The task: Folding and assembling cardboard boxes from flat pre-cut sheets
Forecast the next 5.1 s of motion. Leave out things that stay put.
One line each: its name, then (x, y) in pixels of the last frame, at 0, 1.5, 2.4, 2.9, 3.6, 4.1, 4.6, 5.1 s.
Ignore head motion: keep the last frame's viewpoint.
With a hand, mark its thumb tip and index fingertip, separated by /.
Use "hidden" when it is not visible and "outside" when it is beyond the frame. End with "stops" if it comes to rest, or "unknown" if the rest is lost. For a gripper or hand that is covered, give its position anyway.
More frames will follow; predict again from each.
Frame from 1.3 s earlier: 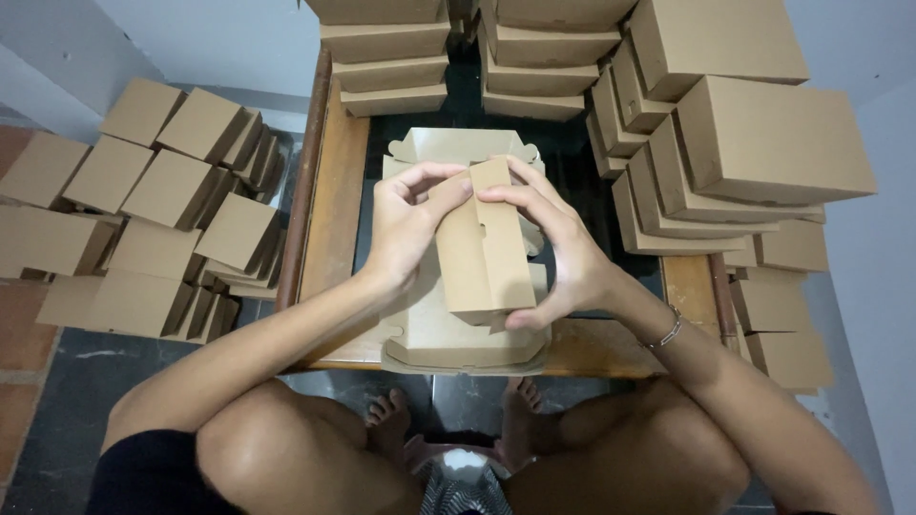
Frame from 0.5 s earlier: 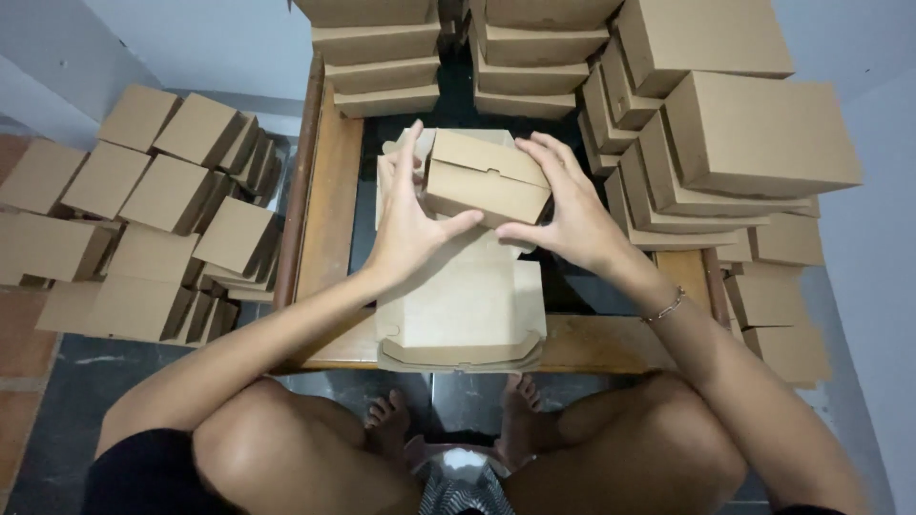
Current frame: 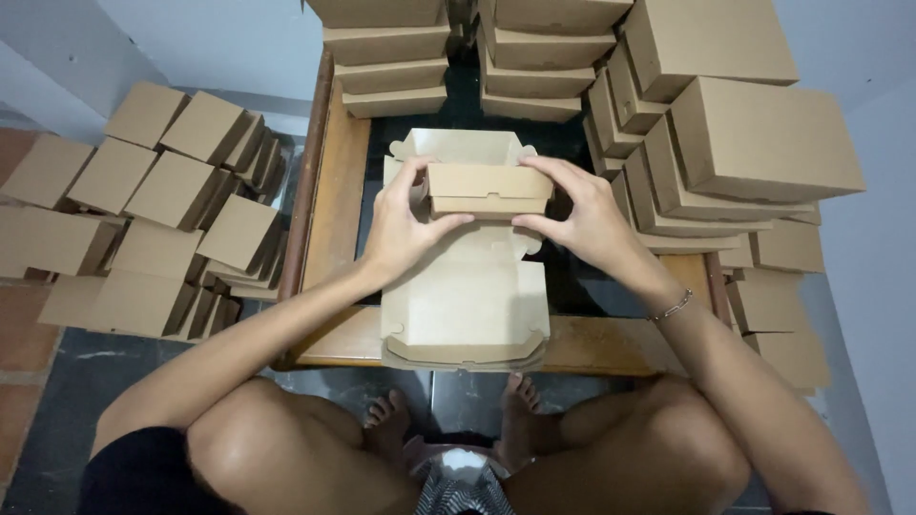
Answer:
small folded cardboard box: (488, 190) (483, 197) (478, 170) (501, 186) (477, 174) (478, 206) (476, 184) (455, 187)
left hand: (474, 220)/(443, 166) (490, 244)/(456, 136) (500, 235)/(473, 195) (502, 283)/(522, 234) (493, 233)/(445, 138) (456, 174)/(444, 145) (444, 185)/(431, 179) (541, 220)/(540, 175)
right hand: (517, 222)/(520, 155) (499, 241)/(522, 162) (491, 233)/(487, 193) (493, 241)/(516, 142) (477, 269)/(494, 156) (494, 205)/(480, 183) (522, 233)/(529, 177) (829, 240)/(770, 261)

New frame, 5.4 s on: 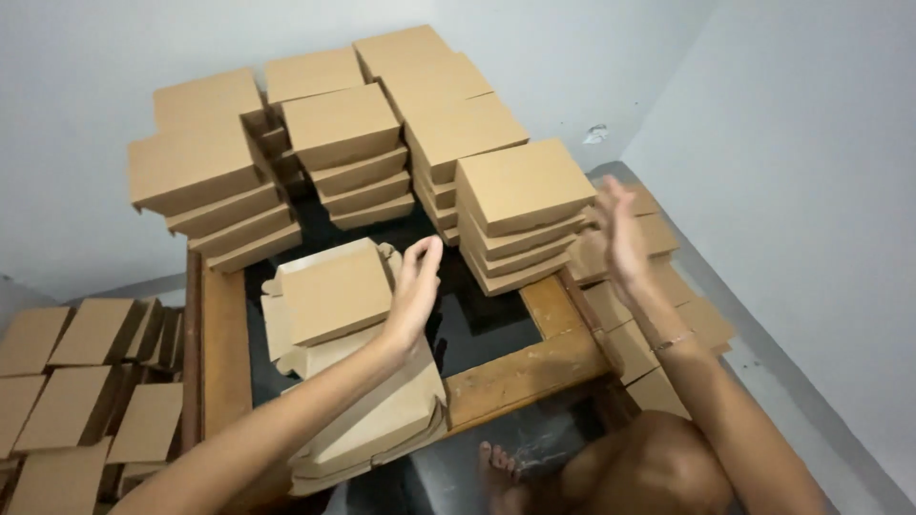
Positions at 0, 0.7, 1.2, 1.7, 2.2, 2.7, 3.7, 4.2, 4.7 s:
stack of folded cardboard boxes: (524, 212) (507, 219) (504, 226) (738, 258) (900, 376) (841, 421) (754, 436) (765, 442) (789, 441)
left hand: (439, 237)/(431, 237) (426, 182)/(435, 214) (432, 179)/(455, 205) (671, 203)/(654, 209) (880, 292)/(828, 312) (792, 367)/(751, 400) (726, 436)/(695, 448) (731, 437)/(702, 447) (737, 404)/(707, 429)
right hand: (633, 179)/(606, 171) (569, 190)/(555, 198) (578, 213)/(541, 226) (837, 254)/(746, 257) outside/(875, 381) (912, 420)/(856, 417) (832, 476)/(802, 475) (781, 431)/(807, 419) (848, 457)/(798, 458)

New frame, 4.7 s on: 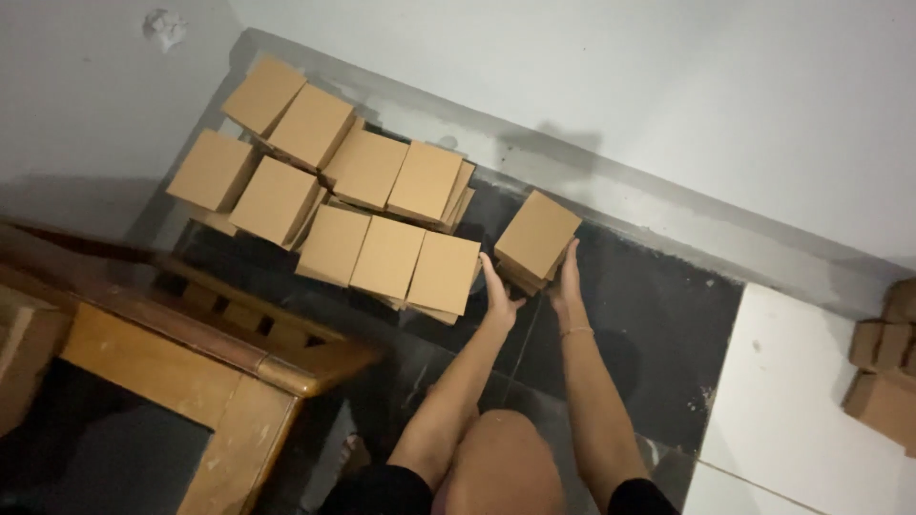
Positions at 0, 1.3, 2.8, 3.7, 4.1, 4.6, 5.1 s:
stack of folded cardboard boxes: (537, 242) (483, 205) stops
stack of folded cardboard boxes: outside outside outside outside outside (375, 256) (530, 282)
left hand: (482, 246)/(492, 267) (412, 184)/(387, 133) outside outside outside (251, 289)/(329, 243) (515, 292)/(484, 281)
right hand: (575, 224)/(559, 237) (392, 126)/(408, 93) outside outside outside (489, 223)/(468, 165) (601, 250)/(553, 249)

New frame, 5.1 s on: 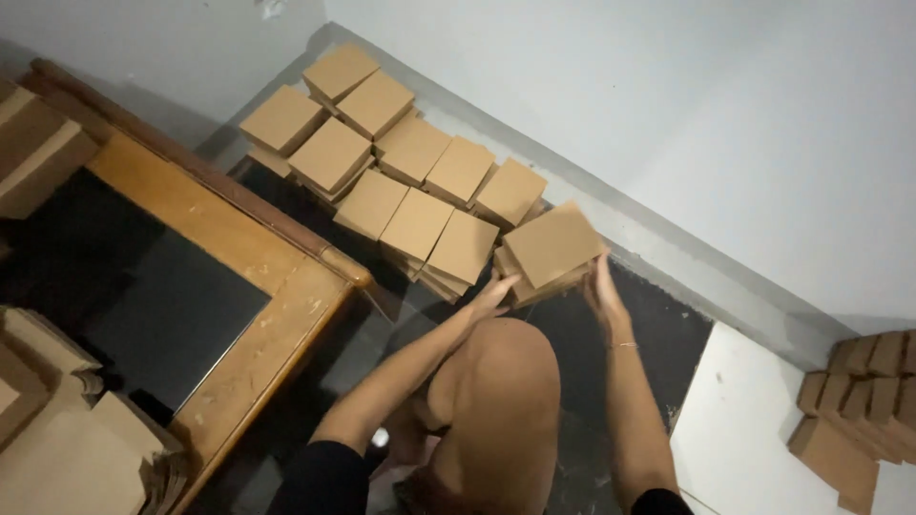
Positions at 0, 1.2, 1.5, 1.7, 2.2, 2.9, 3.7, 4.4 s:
small folded cardboard box: (17, 393) (17, 393) (17, 393) (17, 393) (17, 393) outside (80, 207) (62, 180)
stack of folded cardboard boxes: (550, 253) (518, 274) (512, 271) (510, 272) (472, 293) stops
flat pre-cut cardboard sheet: (57, 451) (57, 451) (57, 451) (57, 451) (57, 451) (57, 451) (57, 451) (60, 424)
left hand: (530, 271)/(500, 266) (530, 311)/(497, 304) (512, 317)/(493, 309) (496, 324)/(490, 315) (460, 303)/(473, 299) outside outside outside
right hand: (612, 234)/(568, 239) (563, 267)/(535, 269) (550, 257)/(518, 268) (550, 251)/(516, 270) (494, 250)/(499, 242) (120, 316)/(83, 280) (64, 198)/(48, 152) (78, 238)/(41, 177)

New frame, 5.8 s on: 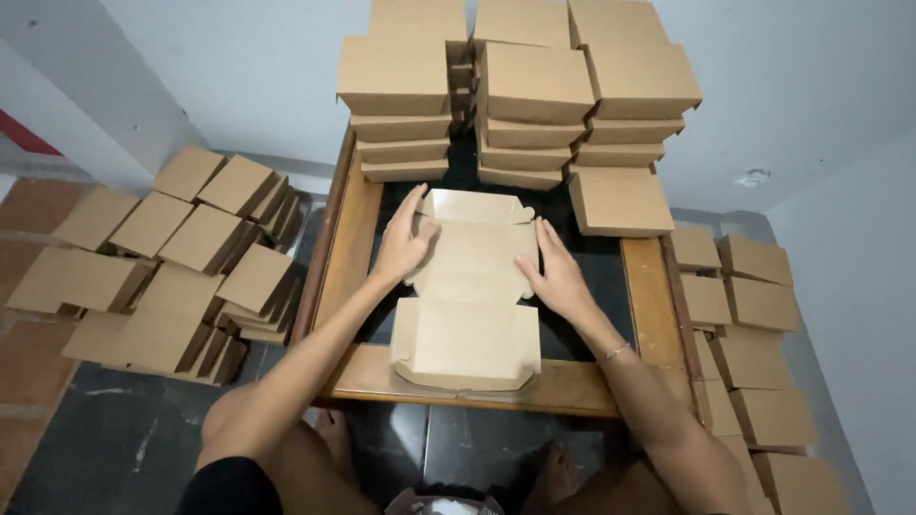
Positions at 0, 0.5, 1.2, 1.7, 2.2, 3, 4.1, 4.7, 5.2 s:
left hand: (433, 225)/(426, 185) (441, 218)/(440, 186) (428, 222)/(438, 225) (429, 238)/(436, 232) (507, 335)/(508, 267) (505, 338)/(508, 296) (453, 296)/(439, 224) (454, 277)/(433, 222) (469, 242)/(474, 219)
right hand: (516, 257)/(537, 218) (492, 216)/(502, 187) (507, 227)/(492, 224) (501, 249)/(497, 233) (500, 247)/(495, 230) (411, 276)/(422, 234) (484, 276)/(506, 234) (485, 281)/(501, 229) (487, 285)/(497, 241)

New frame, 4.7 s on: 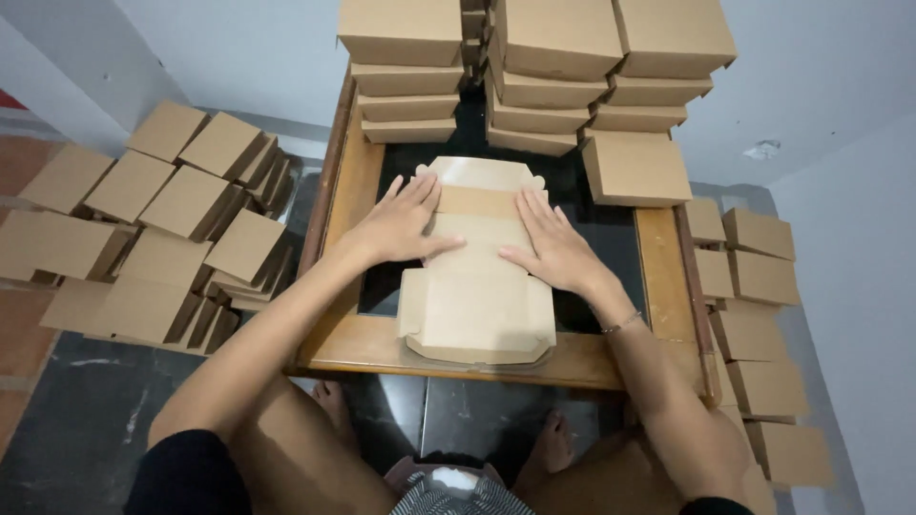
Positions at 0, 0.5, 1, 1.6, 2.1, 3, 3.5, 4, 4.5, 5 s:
flat pre-cut cardboard sheet: (477, 267) (479, 265) (481, 244) (471, 249) (471, 221) (482, 241) (479, 245) (475, 256) (479, 254) (479, 245)
left hand: (463, 245)/(440, 186) (478, 209)/(484, 183) (497, 185)/(505, 178) (467, 205)/(494, 198) (450, 161)/(460, 178) (480, 233)/(503, 205) (495, 249)/(483, 199) (505, 316)/(506, 250) (505, 312)/(501, 257) (532, 258)/(511, 206)
right hand: (496, 251)/(513, 195) (498, 255)/(510, 208) (486, 265)/(493, 248) (494, 258)/(494, 230) (532, 245)/(524, 228) (589, 190)/(580, 188) (519, 234)/(511, 203) (502, 230)/(469, 203) (440, 239)/(431, 198) (525, 228)/(519, 198)

